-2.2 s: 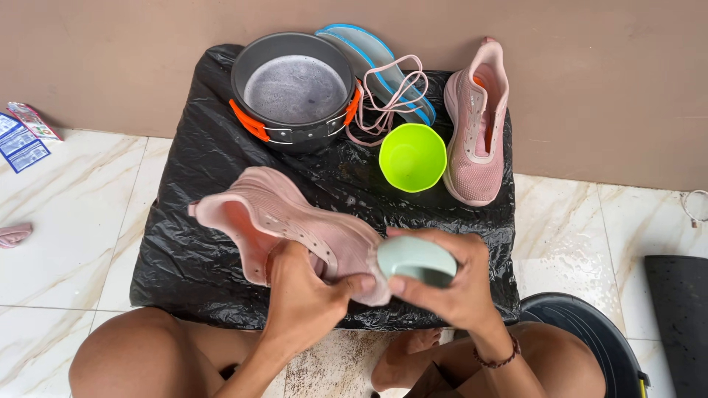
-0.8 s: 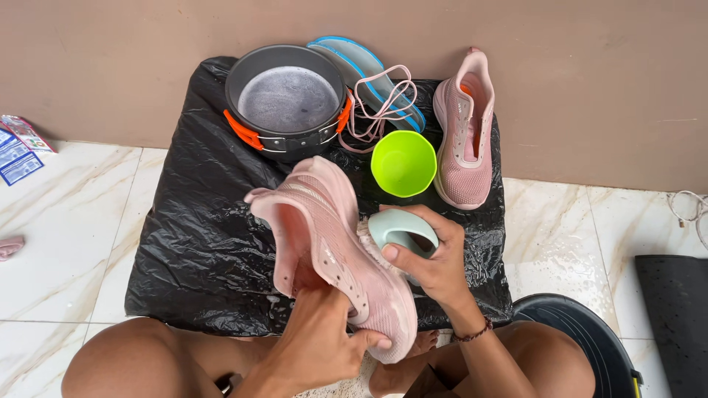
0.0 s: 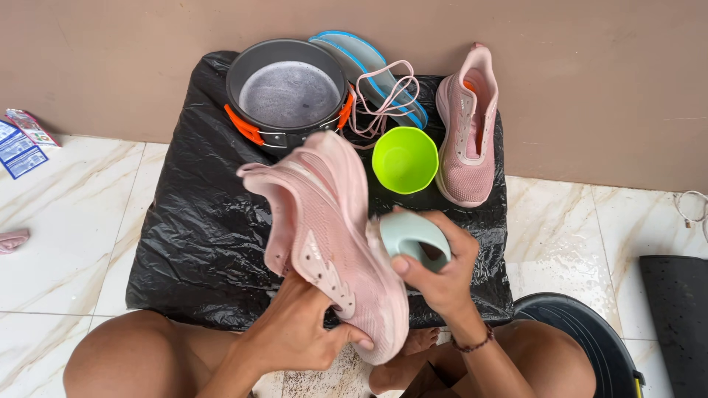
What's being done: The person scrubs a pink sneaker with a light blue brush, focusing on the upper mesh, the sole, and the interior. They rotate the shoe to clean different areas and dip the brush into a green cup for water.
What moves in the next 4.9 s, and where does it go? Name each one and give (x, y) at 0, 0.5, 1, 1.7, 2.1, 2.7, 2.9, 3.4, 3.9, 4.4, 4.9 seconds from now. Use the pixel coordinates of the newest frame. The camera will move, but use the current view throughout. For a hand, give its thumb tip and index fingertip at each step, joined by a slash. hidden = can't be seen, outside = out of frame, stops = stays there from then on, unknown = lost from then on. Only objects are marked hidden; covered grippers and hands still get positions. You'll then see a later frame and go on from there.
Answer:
pink sneaker: (330, 241) (351, 259) (327, 245) (314, 245) (251, 215) (255, 217) (265, 224) (267, 227) (259, 242) (291, 253) (302, 248)
light blue scrub brush: (409, 241) (415, 259) (420, 330) (418, 268) (386, 253) (333, 114) (286, 76) (285, 96) (327, 146) (337, 200) (353, 209)
left hand: (369, 339)/(350, 301) (369, 365)/(353, 343) (358, 349)/(334, 319) (346, 366)/(335, 305) (315, 302)/(281, 276) (331, 272)/(287, 254) (334, 275)/(286, 262) (328, 277)/(294, 258) (254, 247)/(241, 273) (304, 224)/(299, 230) (309, 229)/(303, 244)
right hand: (392, 259)/(399, 221) (389, 281)/(408, 245) (402, 371)/(393, 320) (435, 260)/(400, 229) (369, 248)/(369, 220) (308, 113)/(331, 96) (265, 86)/(286, 52) (282, 116)/(291, 99) (312, 156)/(318, 104) (321, 219)/(329, 170) (331, 225)/(338, 189)

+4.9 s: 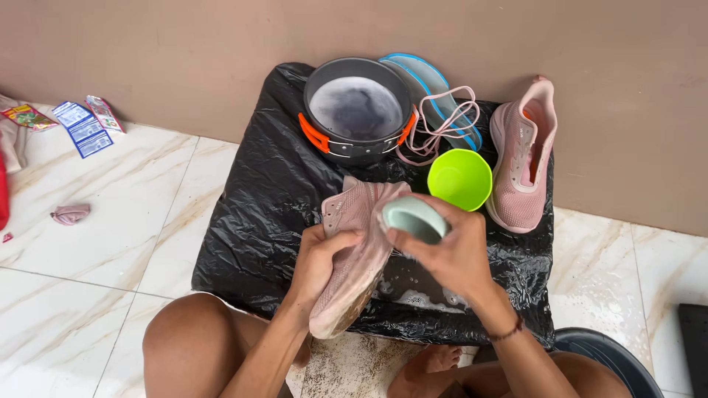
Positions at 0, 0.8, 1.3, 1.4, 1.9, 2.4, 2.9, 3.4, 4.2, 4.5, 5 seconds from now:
pink sneaker: (356, 252) (372, 249) (371, 266) (368, 266) (361, 264) (362, 268) (362, 270) (360, 269) (384, 254) (377, 256) (367, 248)
light blue scrub brush: (413, 221) (381, 333) (443, 212) (444, 209) (438, 226) (425, 253) (418, 257) (410, 263) (384, 352) (414, 310) (411, 307)
left hand: (364, 235)/(357, 248) (376, 251)/(348, 267) (375, 266)/(361, 282) (366, 265)/(351, 280) (369, 258)/(352, 271) (364, 266)/(336, 276) (368, 268)/(336, 279) (363, 266)/(336, 276) (380, 265)/(355, 279) (377, 263)/(351, 277) (368, 252)/(349, 274)
right hand: (391, 234)/(399, 201) (358, 346)/(355, 305) (422, 211)/(449, 195) (424, 208)/(449, 197) (419, 233)/(437, 218) (406, 261)/(414, 234) (396, 267)/(406, 242) (385, 277)/(396, 244) (363, 381)/(362, 337) (392, 334)/(398, 299) (387, 330)/(394, 295)

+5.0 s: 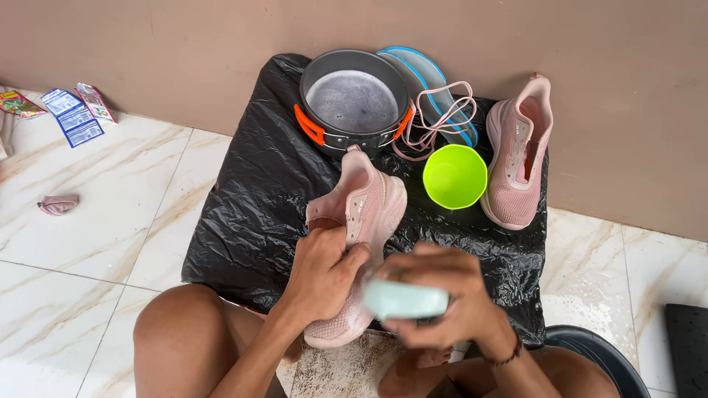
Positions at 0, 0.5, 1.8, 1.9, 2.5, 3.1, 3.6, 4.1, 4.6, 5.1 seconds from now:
pink sneaker: (361, 241) (331, 226) (327, 241) (331, 239) (341, 241) (344, 239) (341, 238) (341, 237) (339, 237) (334, 233)
light blue scrub brush: (404, 300) (409, 278) (381, 336) (396, 296) (409, 245) (402, 247) (409, 227) (415, 212) (405, 218) (384, 256)
left hand: (361, 246)/(343, 267) (339, 216)/(326, 246) (306, 235)/(317, 228) (313, 237)/(323, 226) (343, 242)/(348, 226) (352, 245)/(353, 228) (339, 241)/(343, 223) (332, 237)/(339, 223) (334, 238)/(343, 222) (333, 243)/(354, 225)
right hand: (380, 323)/(387, 288) (384, 294)/(401, 261) (352, 355)/(387, 321) (373, 310)/(399, 271) (387, 254)/(424, 223) (380, 256)/(403, 225) (390, 235)/(410, 212) (397, 216)/(414, 205) (387, 229)/(416, 199) (363, 274)/(400, 231)

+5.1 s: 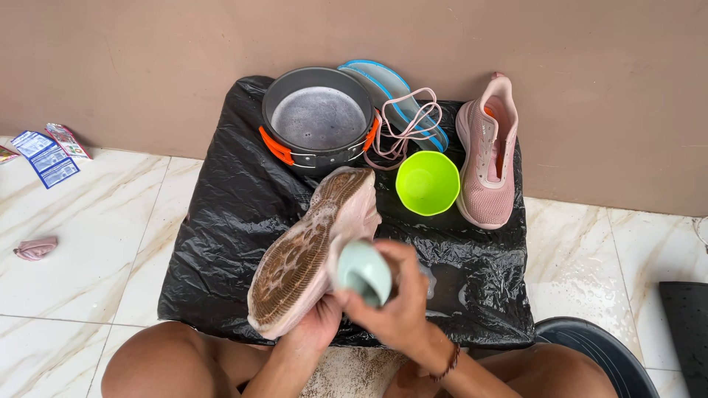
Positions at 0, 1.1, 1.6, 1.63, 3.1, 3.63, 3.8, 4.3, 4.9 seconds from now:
pink sneaker: (313, 252) (316, 248) (316, 248) (318, 248) (341, 260) (341, 284) (342, 289) (343, 287) (340, 275)
light blue scrub brush: (361, 272) (389, 213) (392, 190) (395, 186) (466, 202) (391, 231) (392, 224) (386, 238) (352, 306)
left hand: (312, 263)/(333, 241) (303, 246)/(315, 229) (305, 249)/(312, 235) (305, 250)/(312, 236) (368, 299)/(362, 271) (369, 275)/(376, 215) (350, 275)/(377, 203) (305, 211)/(371, 205) (287, 202)/(375, 202)
right hand: (341, 293)/(375, 245) (372, 219)/(397, 205) (374, 195)/(397, 177) (374, 195)/(396, 179) (471, 193)/(471, 173) (378, 244)/(394, 204) (380, 238)/(397, 205) (370, 247)/(392, 226) (336, 323)/(348, 286)

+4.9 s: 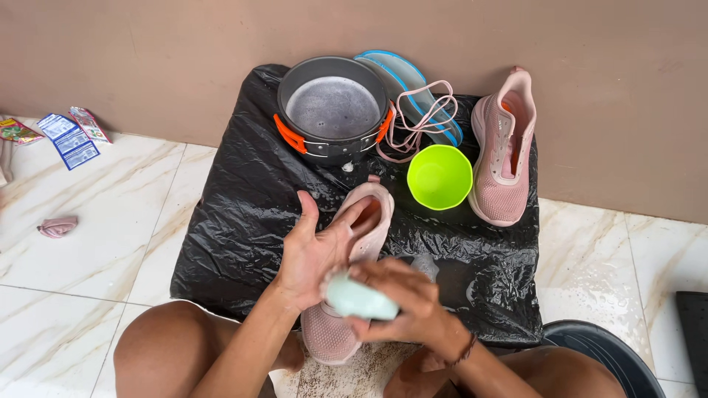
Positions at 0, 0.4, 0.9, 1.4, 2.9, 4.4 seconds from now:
light blue scrub brush: (360, 296) (360, 290) (382, 239) (401, 223) (402, 223) (421, 223)
left hand: (299, 190)/(386, 194) (292, 191)/(375, 198) (299, 192)/(381, 200) (306, 190)/(393, 212) (313, 194)/(384, 196) (340, 199)/(366, 199)
right hand: (343, 312)/(357, 276) (341, 309)/(353, 273) (375, 254)/(383, 228) (387, 238)/(405, 199) (389, 236)/(408, 195) (416, 223)/(437, 196)

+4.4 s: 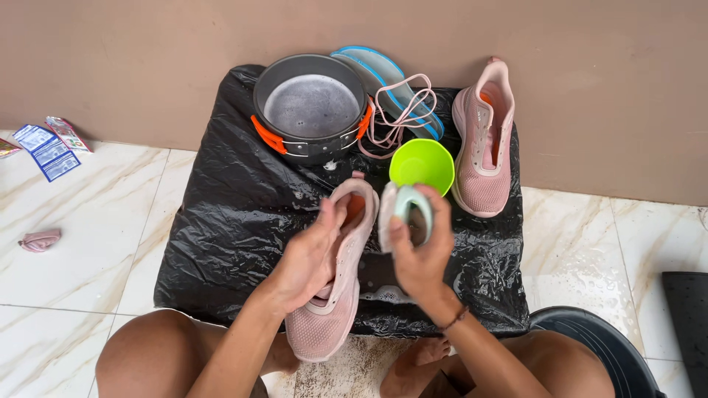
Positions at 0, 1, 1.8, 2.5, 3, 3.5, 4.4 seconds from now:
pink sneaker: (337, 271) (344, 283) (342, 286) (358, 290) (364, 297) (361, 286) (361, 287)
light blue scrub brush: (405, 218) (380, 256) (373, 278) (413, 215) (420, 195) (428, 196) (421, 197)
left hand: (320, 198)/(349, 196) (344, 211)/(325, 240) (338, 217)/(318, 248) (396, 282)/(379, 283) (390, 305)/(387, 296) (373, 292)/(369, 283) (376, 289)/(375, 279)
right hand: (400, 217)/(420, 190) (359, 265)/(385, 224) (351, 292)/(371, 247) (404, 206)/(417, 179) (409, 188)/(417, 162) (410, 190)/(423, 166) (402, 194)/(415, 167)

